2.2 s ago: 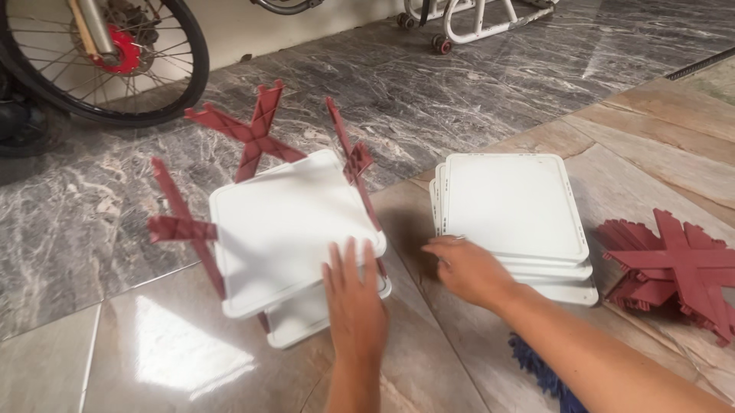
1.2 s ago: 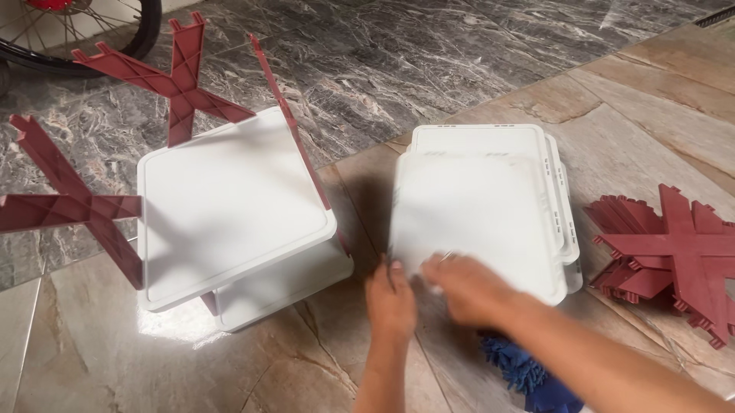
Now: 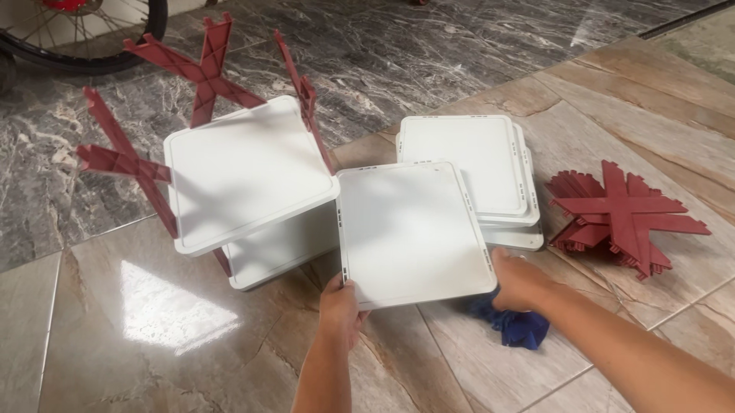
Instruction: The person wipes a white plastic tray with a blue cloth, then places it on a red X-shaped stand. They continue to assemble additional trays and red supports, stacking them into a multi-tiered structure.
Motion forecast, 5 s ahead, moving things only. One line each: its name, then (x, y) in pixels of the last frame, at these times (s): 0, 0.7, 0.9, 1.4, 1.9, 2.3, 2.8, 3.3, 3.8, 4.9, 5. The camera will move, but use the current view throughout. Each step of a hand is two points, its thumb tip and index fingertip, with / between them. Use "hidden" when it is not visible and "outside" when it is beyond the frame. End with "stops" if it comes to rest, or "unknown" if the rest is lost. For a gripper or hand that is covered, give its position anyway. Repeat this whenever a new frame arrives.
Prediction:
white square plastic tray: (413, 234) (395, 311) (386, 319) (387, 318) (408, 321) (404, 311) (397, 310) (401, 313) (407, 319) (403, 310) (404, 309)
blue microfiber cloth: (513, 321) (480, 256) (450, 269) (396, 318) (418, 292) (383, 281) (362, 276) (372, 323) (373, 354) (457, 344) (421, 336)
left hand: (349, 280)/(356, 270) (315, 336)/(325, 328) (310, 349)/(317, 342) (316, 327)/(317, 319) (342, 347)/(340, 320) (331, 342)/(340, 288) (328, 342)/(340, 286) (335, 340)/(340, 290) (343, 320)/(338, 304) (342, 307)/(340, 272) (343, 308)/(343, 275)
right hand: (499, 303)/(498, 265) (488, 218)/(492, 217) (467, 228)/(461, 239) (404, 277)/(396, 257) (415, 281)/(412, 251) (376, 277)/(375, 257) (359, 281)/(348, 258) (375, 353)/(352, 337) (365, 389)/(338, 376) (465, 334)/(444, 332) (432, 324)/(413, 324)

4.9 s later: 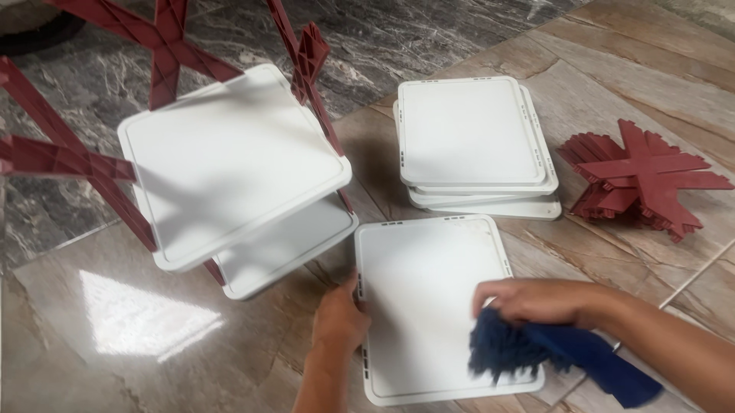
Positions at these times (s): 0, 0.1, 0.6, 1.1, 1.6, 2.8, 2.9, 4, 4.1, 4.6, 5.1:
white square plastic tray: (441, 305) (443, 304) (446, 310) (447, 305) (448, 304) (448, 312) (449, 312) (435, 314) (437, 315) (447, 310) (453, 315)
blue microfiber cloth: (548, 351) (501, 347) (445, 322) (394, 253) (396, 249) (483, 242) (484, 238) (503, 351) (499, 362) (541, 342) (516, 309)
left hand: (361, 304)/(353, 265) (362, 306)/(356, 268) (368, 309)/(356, 259) (382, 293)/(361, 255) (375, 301)/(352, 249) (367, 281)/(381, 232) (365, 280)/(381, 232) (358, 297)/(358, 261) (358, 295)/(360, 260) (376, 310)/(364, 273) (381, 316)/(359, 261)
right hand: (510, 325)/(483, 324) (470, 316)/(447, 317) (447, 360)/(418, 331) (373, 268)/(359, 237) (384, 267)/(366, 234) (479, 264)/(467, 224) (483, 266)/(473, 224) (492, 355)/(493, 343) (493, 370)/(486, 355) (540, 308)/(507, 296) (499, 308)/(481, 277)

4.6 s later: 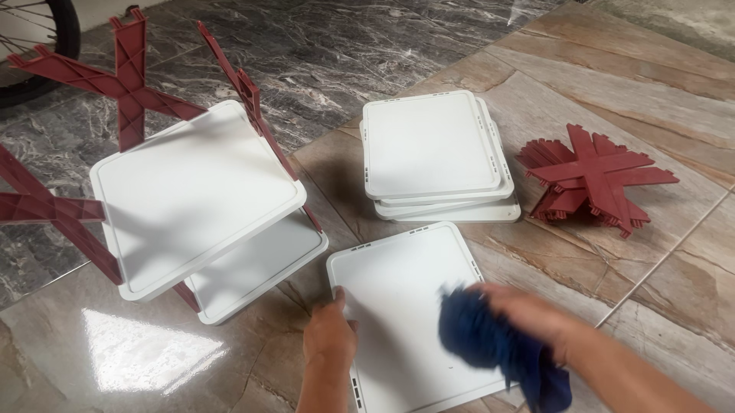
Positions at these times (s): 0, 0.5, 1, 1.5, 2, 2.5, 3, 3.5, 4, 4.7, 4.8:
blue microfiber cloth: (503, 342) (480, 312) (451, 277) (408, 294) (376, 304) (407, 354) (412, 396) (424, 404) (487, 386) (606, 362) (620, 359)
left hand: (349, 325)/(336, 290) (354, 331)/(331, 278) (357, 332)/(325, 277) (359, 334)/(325, 275) (329, 306)/(334, 285) (336, 300)/(326, 275) (338, 314)/(325, 282) (340, 314)/(326, 277) stops
right hand: (498, 309)/(471, 300) (464, 313)/(446, 284) (437, 258)/(441, 234) (381, 284)/(379, 257) (362, 298)/(340, 272) (388, 371)/(354, 349) outside outside (466, 409)/(446, 403) (550, 308)/(555, 319) (563, 325)/(559, 308)

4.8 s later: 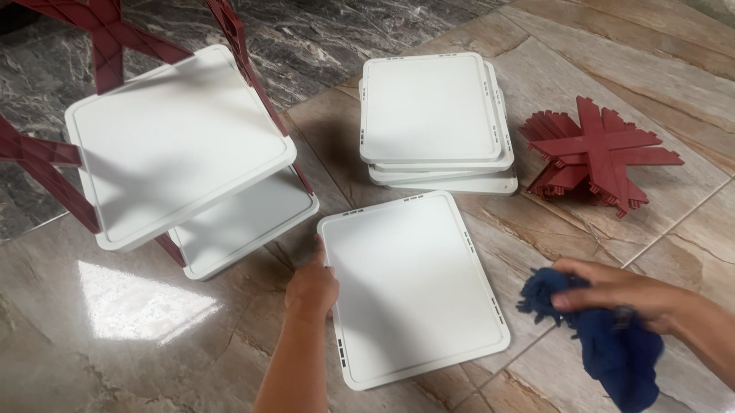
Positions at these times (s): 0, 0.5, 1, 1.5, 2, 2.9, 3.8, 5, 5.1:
blue microfiber cloth: (603, 335) (498, 341) (456, 326) (410, 284) (382, 236) (462, 233) (496, 253) (545, 348) (532, 359)
left hand: (329, 274)/(315, 235) (328, 277)/(315, 235) (329, 277)/(316, 243) (317, 286)/(317, 246) (322, 274)/(318, 247) (376, 264)/(342, 270) (374, 260)/(345, 272) (375, 260)/(311, 248) (376, 259)/(306, 244)
right hand: (552, 299)/(549, 283) (472, 312)/(449, 301) (411, 361)/(388, 346) (377, 315)/(340, 304) (331, 245)/(316, 225) (434, 228)/(414, 196) (476, 237)/(455, 216) (493, 365)/(493, 348) (496, 368)/(484, 353)

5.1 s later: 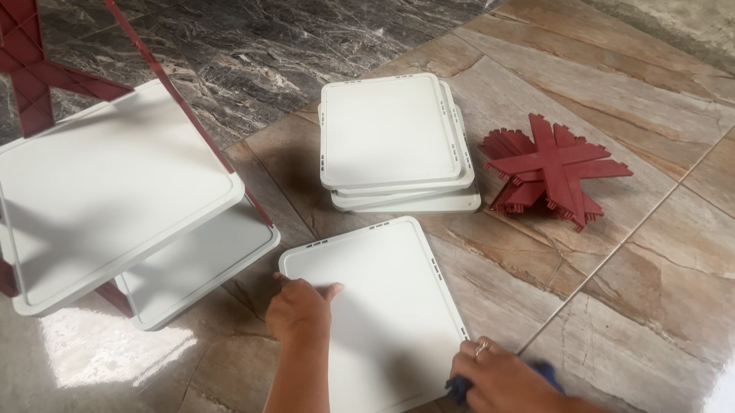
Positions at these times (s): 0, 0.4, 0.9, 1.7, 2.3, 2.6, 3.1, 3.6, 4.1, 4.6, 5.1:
white square plastic tray: (381, 321) (382, 311) (377, 320) (382, 310) (383, 309) (383, 309) (384, 313) (388, 314) stops
blue microfiber cloth: (505, 381) (467, 309) (498, 380) outside (475, 387) (405, 407) (442, 376) (440, 369) (371, 337) (335, 330) (337, 385)
left hand: (343, 288)/(269, 276) (300, 284)/(273, 269) (283, 296)/(266, 279) (288, 299)/(272, 272) (289, 302)/(283, 285) (288, 302)/(282, 287) (291, 297)/(280, 279) (291, 299)/(286, 283) (295, 302)/(290, 288) (296, 300)/(297, 288) (291, 297)/(287, 286)
right hand: (471, 394)/(458, 378) (446, 302)/(426, 269) (474, 394)/(456, 349) (407, 409)/(391, 394) (456, 362)/(444, 331) (373, 406)/(356, 380) (446, 337)/(447, 305) (428, 349)/(432, 310) (353, 306)/(357, 269) (308, 319)/(297, 273) outside/(307, 349)

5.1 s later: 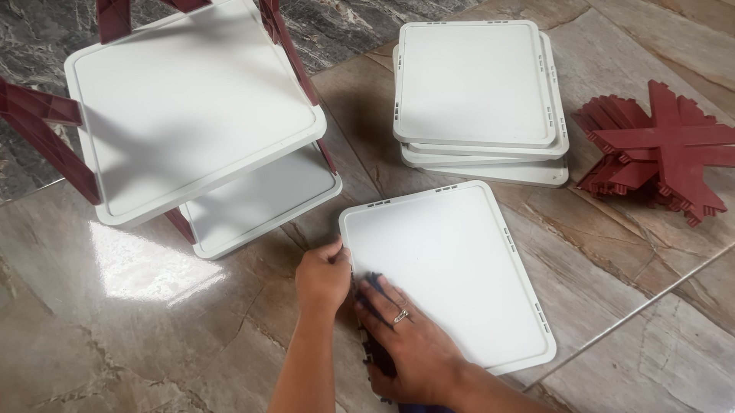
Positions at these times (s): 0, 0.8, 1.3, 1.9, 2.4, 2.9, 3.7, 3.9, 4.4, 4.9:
white square plastic tray: (444, 285) (436, 285) (437, 286) (433, 285) (431, 287) (429, 297) (438, 292) (437, 291) (435, 296) (435, 297)
blue microfiber cloth: (388, 344) (400, 391) (478, 388) (569, 383) (530, 355) (419, 384) (489, 287) (458, 306) (414, 366) (487, 381)
right hand: (375, 371)/(361, 304) outside/(388, 403) (477, 409)/(460, 384) (551, 375)/(538, 345) (519, 350)/(499, 313) (413, 394)/(404, 391) (476, 265)/(455, 231) (428, 303)/(406, 265) (384, 400)/(361, 372) outside/(451, 397)

